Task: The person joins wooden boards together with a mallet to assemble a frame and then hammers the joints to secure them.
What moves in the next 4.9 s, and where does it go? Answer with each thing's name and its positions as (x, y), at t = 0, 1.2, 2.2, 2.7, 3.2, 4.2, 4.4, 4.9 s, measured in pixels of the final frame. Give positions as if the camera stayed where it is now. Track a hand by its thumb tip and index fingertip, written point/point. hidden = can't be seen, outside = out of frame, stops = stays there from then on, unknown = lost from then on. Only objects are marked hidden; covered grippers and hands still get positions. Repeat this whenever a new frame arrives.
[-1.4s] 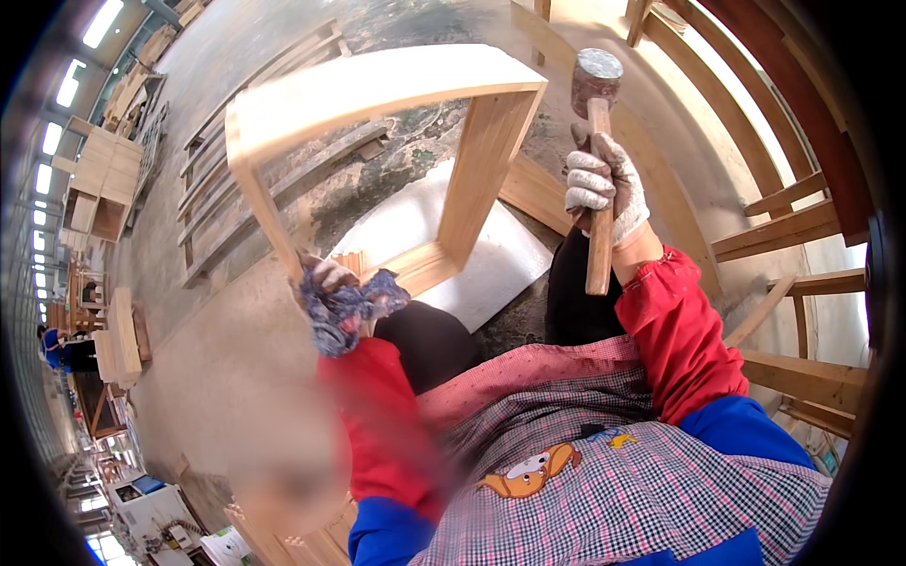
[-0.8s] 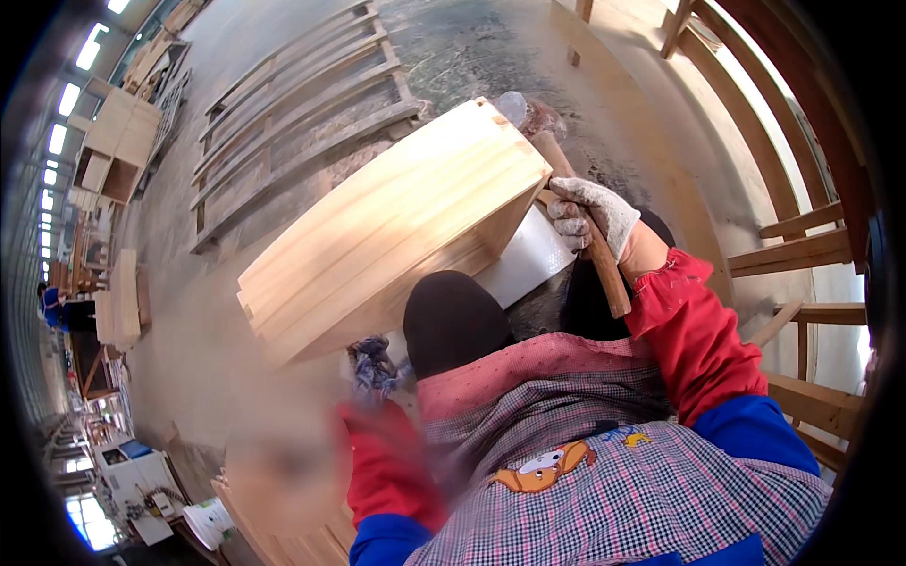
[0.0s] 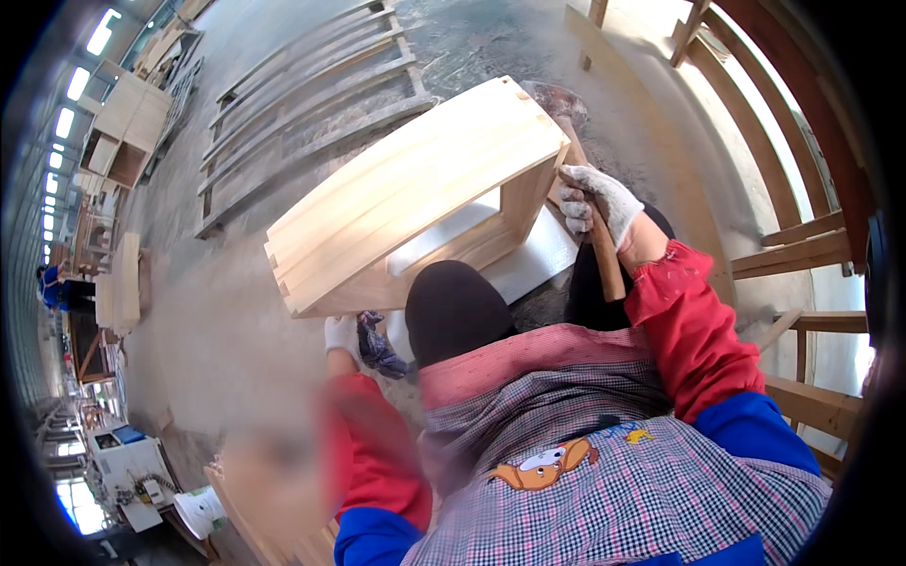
light wooden box frame: (422, 212) (439, 186) (443, 182) stops
red-headed mallet with wooden handle: (580, 167) (518, 23) outside (546, 63) (570, 64) (574, 87) (555, 26) (538, 10)
blue patterned rag: (377, 347) (306, 192) (311, 188) (313, 186) (314, 188) (317, 182) stops
left hand: (352, 310)/(354, 308) (411, 151)/(380, 117) unknown
right hand: (567, 167)/(566, 171) (573, 72)/(567, 43) (574, 67)/(589, 60) (589, 95)/(605, 91) (615, 101)/(633, 96) (612, 116)/(631, 116) (606, 80)/(630, 76) (579, 75)/(601, 80)

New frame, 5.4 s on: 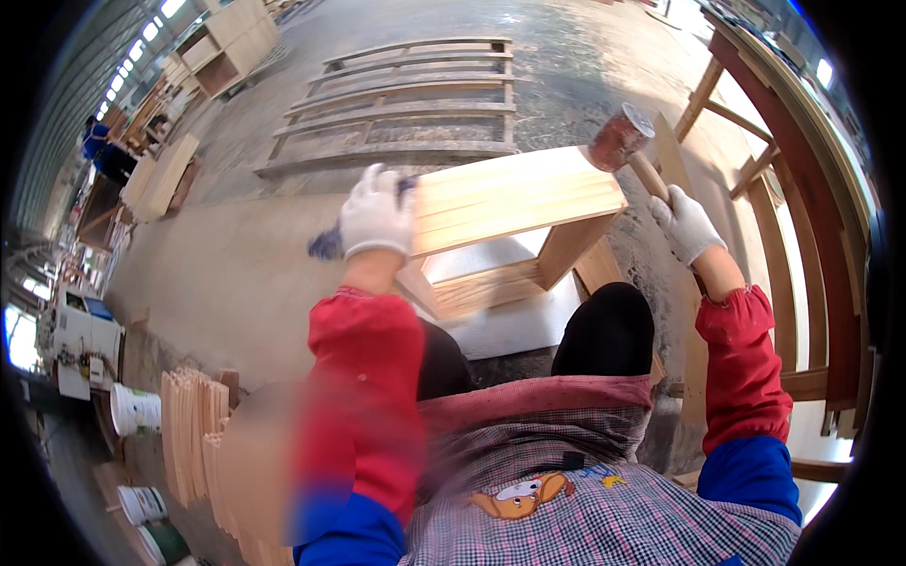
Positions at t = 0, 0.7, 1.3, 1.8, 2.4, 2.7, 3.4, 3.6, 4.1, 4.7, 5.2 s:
light wooden box frame: (503, 233) (495, 226) (487, 225) (492, 227) (502, 227) (489, 229) (493, 233) (501, 231) (502, 214) (502, 215) (519, 218)
red-headed mallet with wooden handle: (637, 160) (464, 196) (380, 98) (399, 69) (432, 175) (412, 115) (409, 177) (405, 125) (406, 217) (786, 283) hidden
blue patterned rag: (331, 242) (356, 306) (362, 305) (362, 307) (369, 301) (363, 307) (362, 307) (367, 304) (361, 304) hidden hidden
left hand: (410, 191)/(394, 175) (426, 258)/(395, 242) (425, 260)/(402, 253) (426, 262)/(399, 246) (432, 253)/(400, 226) (430, 257)/(397, 229) (426, 256)/(402, 255) (428, 254)/(401, 238) (418, 253)/(397, 260) (406, 240)/(382, 224) (411, 222)/(392, 224)
right hand: (653, 201)/(668, 205) (509, 236)/(513, 199) (433, 158)/(434, 109) (443, 168)/(448, 122) (469, 244)/(470, 195) (470, 208)/(477, 138) (465, 202)/(465, 154) (453, 194)/(458, 147) (454, 253)/(460, 210) (750, 420)/(758, 388) unknown

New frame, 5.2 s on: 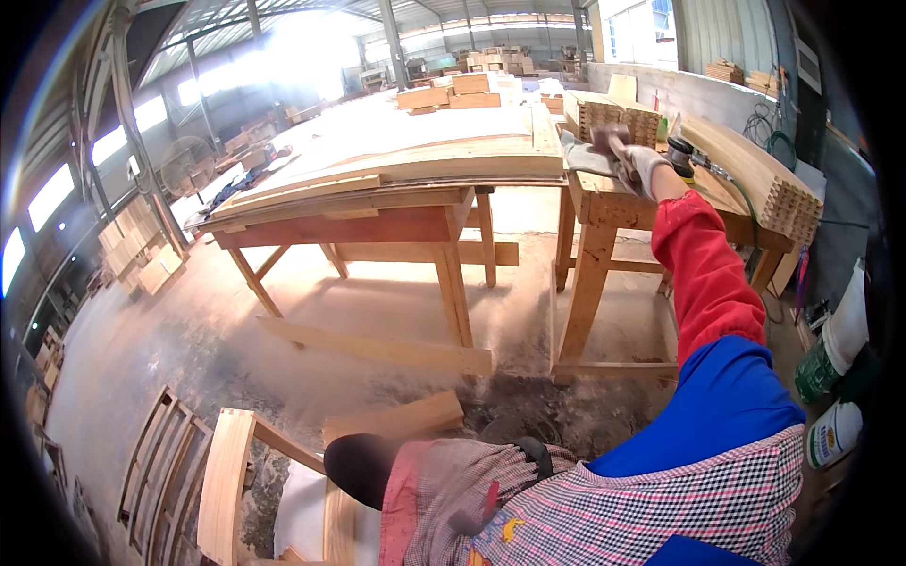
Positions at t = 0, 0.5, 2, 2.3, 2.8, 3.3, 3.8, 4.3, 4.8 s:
light wooden box frame: (266, 492) (253, 505) (264, 521) (250, 518) (248, 509) stops
claw hammer with black grip: hidden hidden (341, 310) (267, 413) (234, 406) (245, 418) (230, 406) (239, 417) (236, 407)
blue patterned rag: hidden outside outside outside (210, 534) stops
left hand: (245, 565)/outside outside outside (183, 554)/(163, 545) (216, 526)/(194, 522) stops
right hand: (611, 154)/(608, 159) (619, 170)/(627, 163) (354, 330)/(350, 319) (281, 426)/(273, 411) (254, 413)/(235, 394) (257, 423)/(243, 408) (245, 414)/(233, 398) (253, 421)/(239, 404) (246, 416)/(241, 402)

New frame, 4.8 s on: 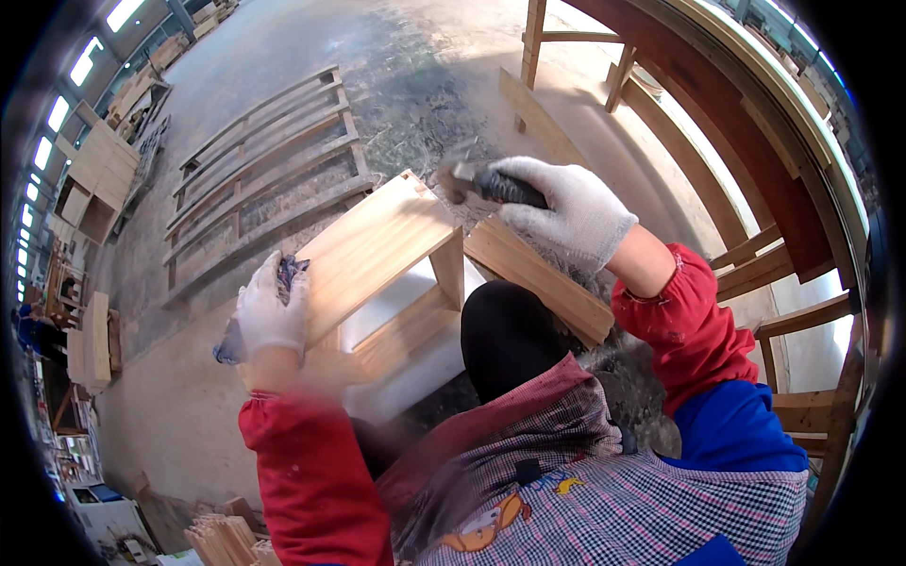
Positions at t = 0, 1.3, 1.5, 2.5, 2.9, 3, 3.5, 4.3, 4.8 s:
claw hammer with black grip: (488, 184) (456, 151) (450, 159) (425, 280) (434, 291) (439, 290) (447, 284) (467, 305) (499, 215)
blue patterned rag: (286, 280) (285, 282) (284, 283) (265, 298) stops
left hand: (299, 278)/(275, 254) (301, 280)/(277, 258) (299, 280)/(275, 257) (346, 260)/(328, 232) (342, 257)/(325, 233) (344, 255)/(328, 231) (350, 251)/(332, 225) stops
right hand: (498, 212)/(497, 181) (462, 177)/(464, 156) (459, 177)/(461, 157) (408, 258)/(414, 270) (413, 264)/(418, 272) (416, 268)/(420, 276) (434, 278)/(437, 286) (463, 314)/(455, 317) (520, 240)/(512, 203)

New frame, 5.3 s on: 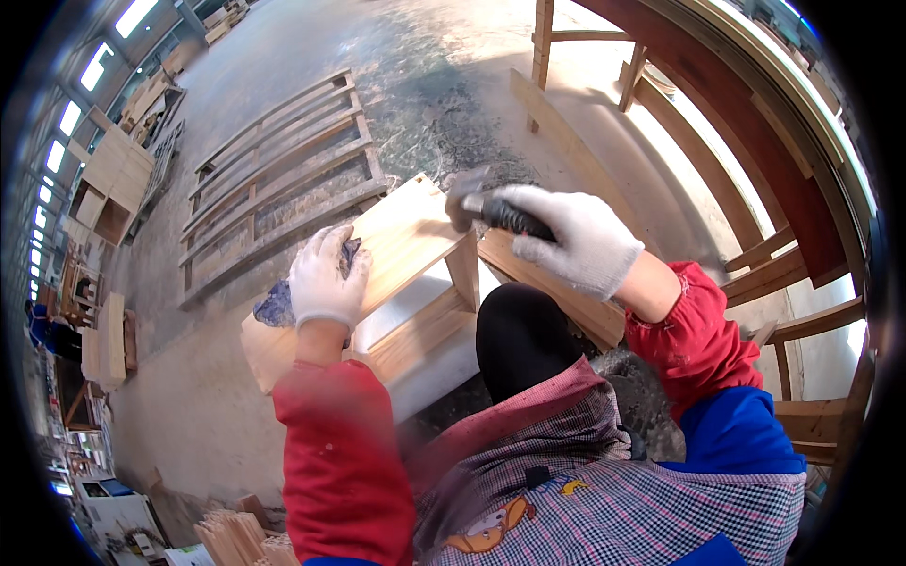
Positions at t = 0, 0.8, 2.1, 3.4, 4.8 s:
light wooden box frame: (382, 277) (383, 279) (381, 280) (416, 273) (372, 316)
claw hammer with black grip: (498, 212) (475, 180) (452, 143) (481, 240) (413, 213)
blue patterned rag: (279, 303) (278, 304) (277, 305) (322, 245) (321, 336)
left hand: (362, 255)/(347, 231) (362, 254)/(346, 230) (360, 258)/(344, 233) (428, 196)/(405, 193) (293, 314)/(277, 303)
right hand: (517, 232)/(509, 197) (492, 209)/(486, 182) (465, 171)/(459, 142) (478, 241)/(474, 231) (406, 236)/(408, 206)

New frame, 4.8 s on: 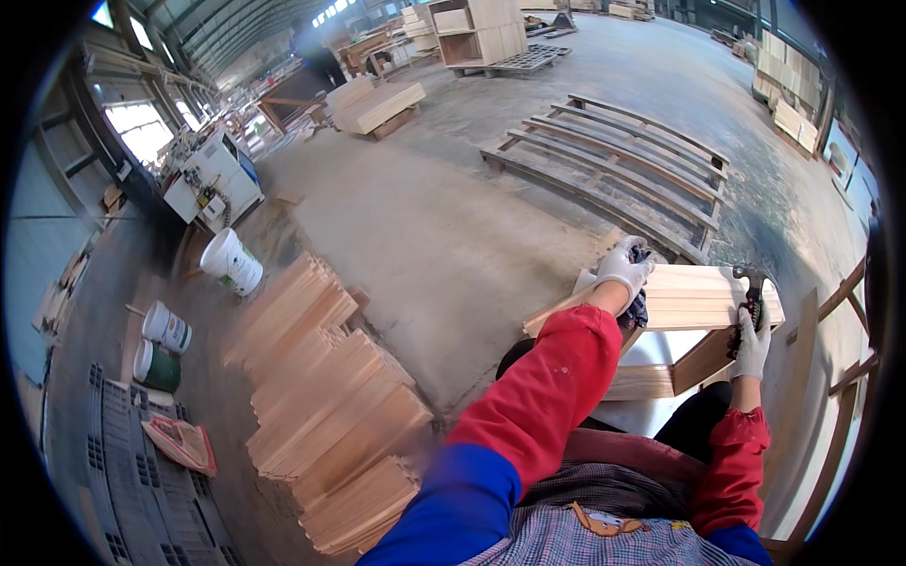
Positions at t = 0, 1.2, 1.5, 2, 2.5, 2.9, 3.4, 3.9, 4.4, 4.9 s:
claw hammer with black grip: (752, 301) (751, 318) (735, 326) (702, 332) (685, 326) (695, 320) (675, 330) (682, 331) (683, 322) (671, 304)
blue patterned rag: (636, 294) (614, 327) (611, 329) (605, 328) (603, 331) (604, 331) (606, 332) (606, 329) (606, 331) (601, 339)
left hand: (642, 263)/(634, 245) (641, 285)/(637, 278) (636, 286)/(634, 277) (628, 281)/(630, 273) (626, 282)/(630, 273) (627, 283)/(629, 273) (628, 282)/(632, 274) (628, 279)/(632, 272) (626, 280)/(629, 273) (617, 272)/(626, 274)
right hand: (741, 308)/(749, 295) (742, 328)/(754, 314) (731, 349)/(739, 319) (705, 364)/(711, 327) (690, 368)/(695, 318) (687, 362)/(690, 315) (678, 358)/(677, 320) (682, 366)/(682, 327) (685, 350)/(684, 314) (672, 338)/(672, 299)

